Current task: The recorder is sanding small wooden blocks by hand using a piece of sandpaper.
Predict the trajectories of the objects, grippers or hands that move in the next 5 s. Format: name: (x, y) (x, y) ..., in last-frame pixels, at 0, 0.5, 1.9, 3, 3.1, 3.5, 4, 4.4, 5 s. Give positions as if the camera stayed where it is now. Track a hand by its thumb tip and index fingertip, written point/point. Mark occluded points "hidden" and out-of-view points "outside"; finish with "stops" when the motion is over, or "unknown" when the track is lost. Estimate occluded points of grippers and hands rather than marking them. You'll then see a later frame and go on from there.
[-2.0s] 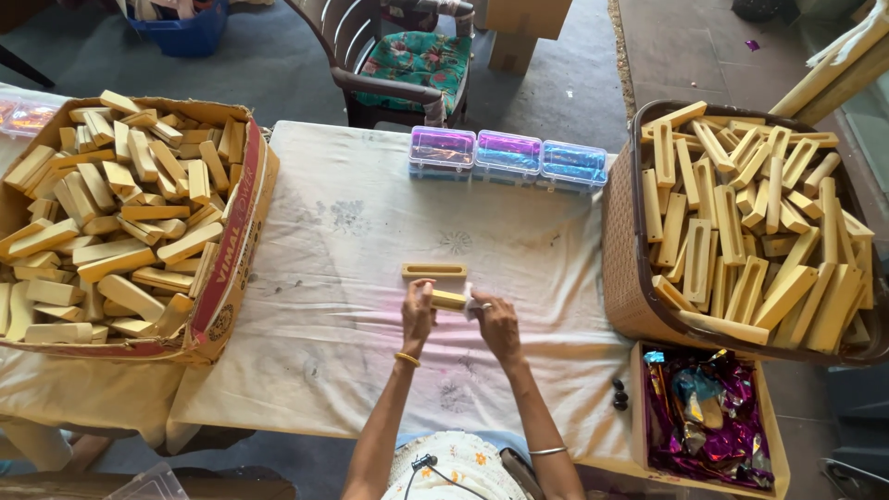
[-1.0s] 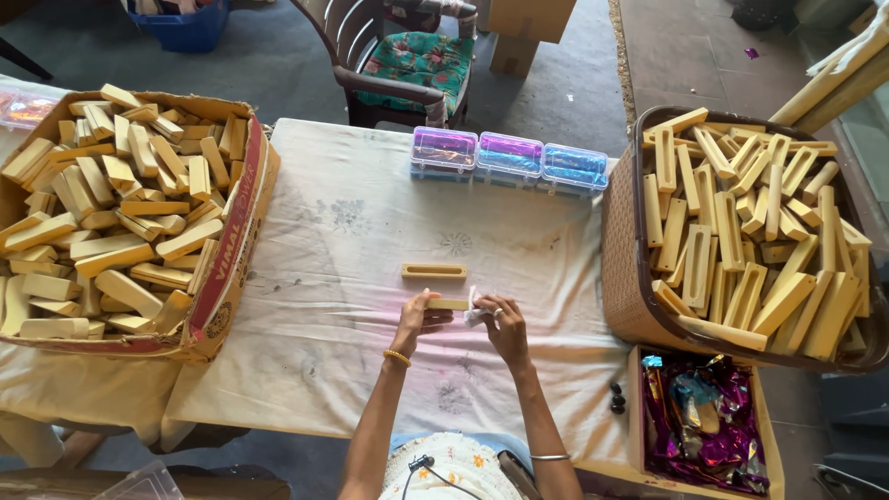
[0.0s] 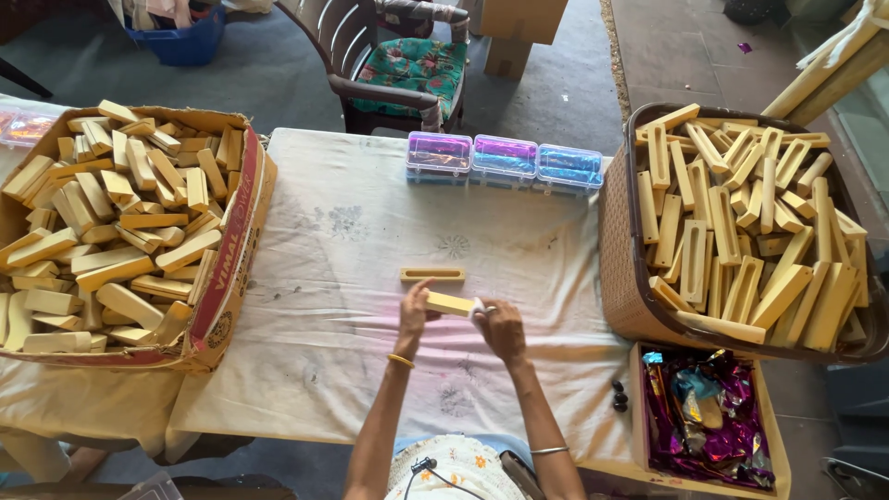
slotted wooden block: (449, 304) (463, 309) (431, 286) (421, 286) (427, 289) (473, 338) (480, 323) (464, 324) (469, 324)
white piece of sandpaper: (478, 310) (495, 313) (458, 319) (435, 313) (437, 308) (484, 289) (509, 290) (476, 290) (493, 286)
left hand: (429, 290)/(438, 281) (438, 289)/(446, 287) (436, 289)/(443, 284) (412, 288)/(430, 306) (416, 292)/(435, 309) (473, 316)/(473, 329) (461, 317)/(473, 346) (445, 310)/(463, 341) (452, 308)/(467, 341)
right hand: (470, 315)/(478, 305) (500, 296)/(493, 303) (462, 306)/(467, 300) (436, 319)/(443, 293) (439, 314)/(445, 288) (482, 287)/(485, 283) (512, 282)/(504, 289) (465, 305)/(464, 291) (478, 301)/(482, 279)

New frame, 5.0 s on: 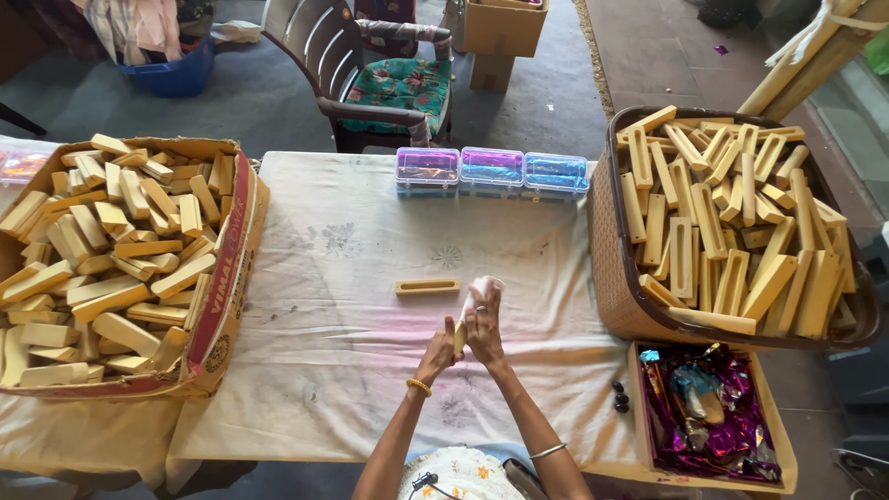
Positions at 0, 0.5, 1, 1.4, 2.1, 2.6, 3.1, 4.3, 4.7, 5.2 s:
slotted wooden block: (461, 331) (444, 324) (448, 299) (470, 328) (465, 330) (454, 318) (456, 323) (449, 303) (443, 296) (453, 296)
white piece of sandpaper: (482, 292) (452, 292) (441, 309) (495, 285) (499, 312) (453, 325) (483, 315) (468, 306) (459, 296) (465, 299)
left hand: (443, 316)/(460, 348) (423, 312)/(443, 340) (418, 313)/(443, 337) (476, 339)/(472, 347) (454, 335)/(449, 329) (437, 332)/(436, 323) (439, 333)/(441, 323) (440, 305)/(437, 283) (439, 299)/(439, 277) (449, 295)/(447, 280)
right hand: (468, 307)/(470, 285) (440, 317)/(432, 301) (437, 333)/(430, 320) (476, 301)/(481, 285) (498, 306)/(506, 303) (460, 336)/(452, 324) (472, 324)/(473, 314) (468, 309)/(465, 301) (458, 305)/(458, 293) (458, 308)/(462, 291)

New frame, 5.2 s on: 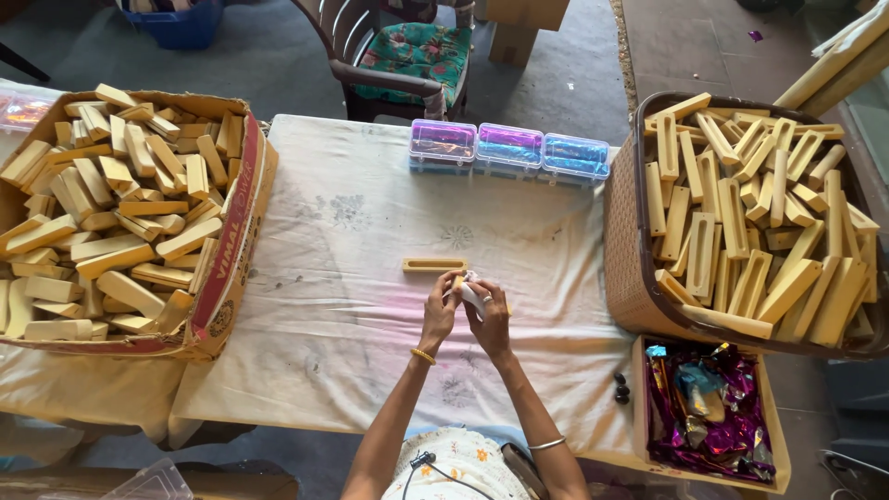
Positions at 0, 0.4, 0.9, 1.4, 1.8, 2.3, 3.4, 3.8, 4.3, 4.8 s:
slotted wooden block: (461, 286) (463, 290) (458, 294) (464, 289) (469, 295) (446, 288) (482, 298) (469, 300) (481, 298) (456, 297)
white piece of sandpaper: (474, 290) (484, 305) (467, 298) (489, 297) (514, 309) (497, 324) (462, 298) (489, 297) (472, 292) (485, 309)
left hand: (457, 284)/(456, 269) (447, 272)/(444, 265) (459, 287)/(461, 287) (440, 272)/(451, 278) (451, 280)/(459, 286) (413, 285)/(427, 293) (442, 286)/(452, 300) (446, 287)/(454, 299) (440, 289)/(452, 300) (427, 279)/(438, 285)
right hand: (465, 299)/(471, 283) (470, 305)/(483, 295) (455, 303)/(466, 291) (484, 293)/(484, 287) (469, 300)/(476, 287) (504, 321)/(520, 303) (463, 301)/(467, 278) (498, 290)/(496, 289) (459, 299)/(454, 283) (492, 291)/(487, 299)

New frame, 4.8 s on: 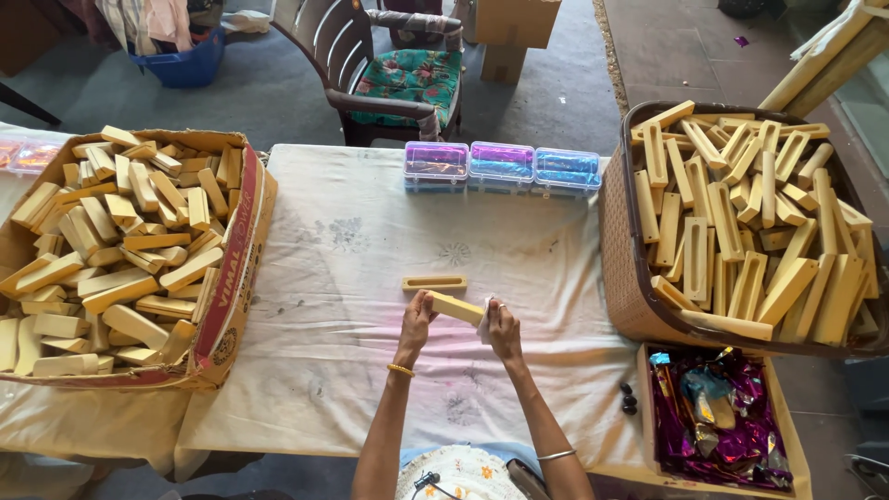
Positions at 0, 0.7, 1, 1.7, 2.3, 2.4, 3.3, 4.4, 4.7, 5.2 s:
slotted wooden block: (457, 308) (461, 312) (448, 305) (445, 310) (468, 322) (471, 325) (440, 322) (422, 310) (435, 311) (440, 304)
white piece of sandpaper: (486, 319) (496, 317) (479, 322) (481, 308) (478, 306) (481, 306) (468, 323) (436, 315) (441, 313) (449, 308)
left hand: (427, 291)/(439, 298) (433, 297)/(444, 298) (447, 306)/(452, 306) (438, 305)/(448, 301) (481, 328)/(471, 325) (483, 335)/(469, 323) (442, 329)/(431, 311) (407, 301)/(419, 303) (428, 298)/(435, 300) (433, 290)/(438, 289)
right hand: (492, 301)/(488, 309) (506, 304)/(493, 317) (479, 317)/(485, 312) (470, 317)/(476, 309) (483, 300)/(482, 289) (491, 300)/(488, 299) (477, 302)/(471, 316) (439, 319)/(443, 308) (445, 317)/(449, 305) (446, 309)/(451, 299)

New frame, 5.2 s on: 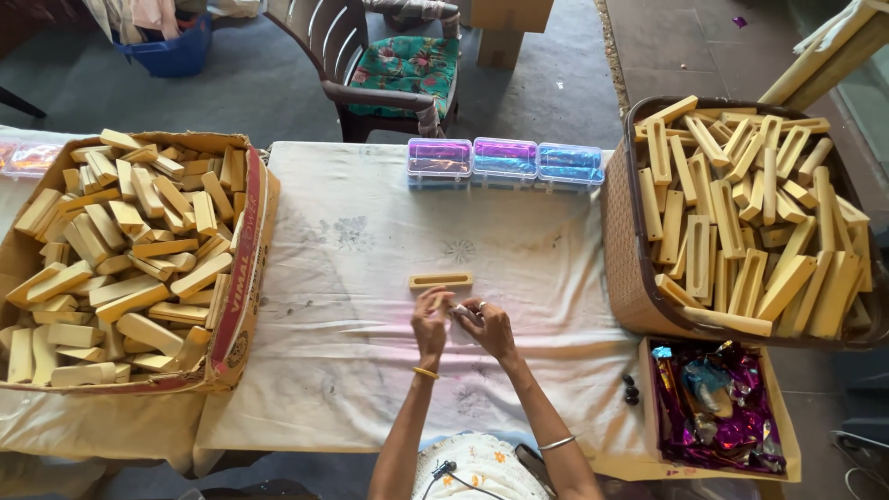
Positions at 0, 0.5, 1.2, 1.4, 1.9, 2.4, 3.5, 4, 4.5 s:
slotted wooden block: (456, 308) (457, 308) (469, 326) (463, 310) (495, 294) (559, 290) (565, 294) stops
slotted wooden block: (440, 281) (440, 281) (440, 281) (440, 281) (444, 277) (441, 301) (435, 300) (447, 305) (447, 308)
white piece of sandpaper: (464, 311) (469, 314) (472, 315) (471, 314) (509, 326) (529, 327) (453, 327) (463, 337) (468, 350)
left hand: (448, 293)/(452, 292) (447, 294)/(452, 294) (456, 300)/(460, 298) (462, 293)/(464, 291) (437, 276)/(419, 259) (432, 313)/(423, 302) (420, 286)/(430, 279) (437, 281)/(445, 276) (435, 284)/(449, 283)
right hand: (461, 312)/(466, 301) (466, 315)/(471, 303) (465, 321)/(472, 307) (469, 317)/(475, 304) (511, 313)/(516, 310) (549, 311)/(546, 308) (448, 324)/(447, 311) (457, 325)/(455, 316) (458, 327)/(456, 320)

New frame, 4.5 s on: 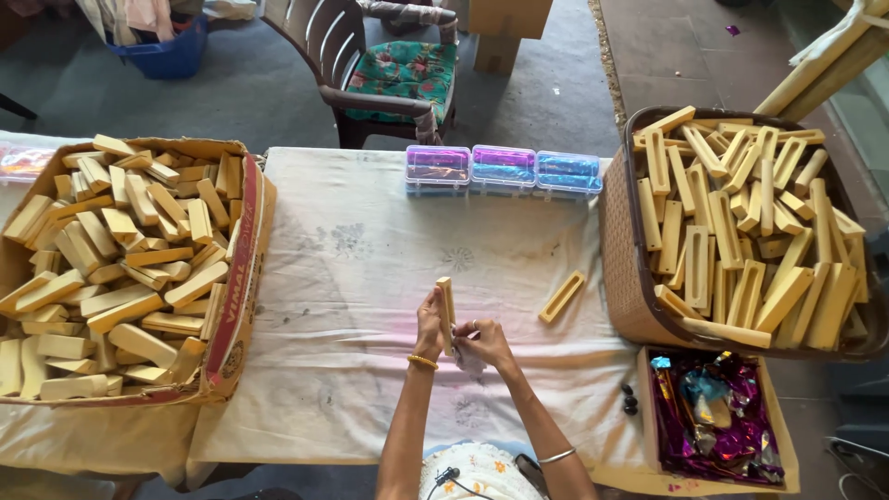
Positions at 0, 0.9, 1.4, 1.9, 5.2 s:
slotted wooden block: (446, 314) (471, 318) (454, 319) (476, 330) (475, 324)
white piece of sandpaper: (467, 356) (477, 312) (461, 317) (479, 313) (480, 333)
left hand: (434, 290)/(448, 289) (469, 297)/(481, 296) (445, 296)/(455, 287) (467, 306)/(478, 301) outside/(555, 492)
right hand: (457, 333)/(455, 326) (477, 304)/(478, 296) (461, 322)/(460, 311) (475, 316)/(486, 306) (484, 337)/(482, 334)

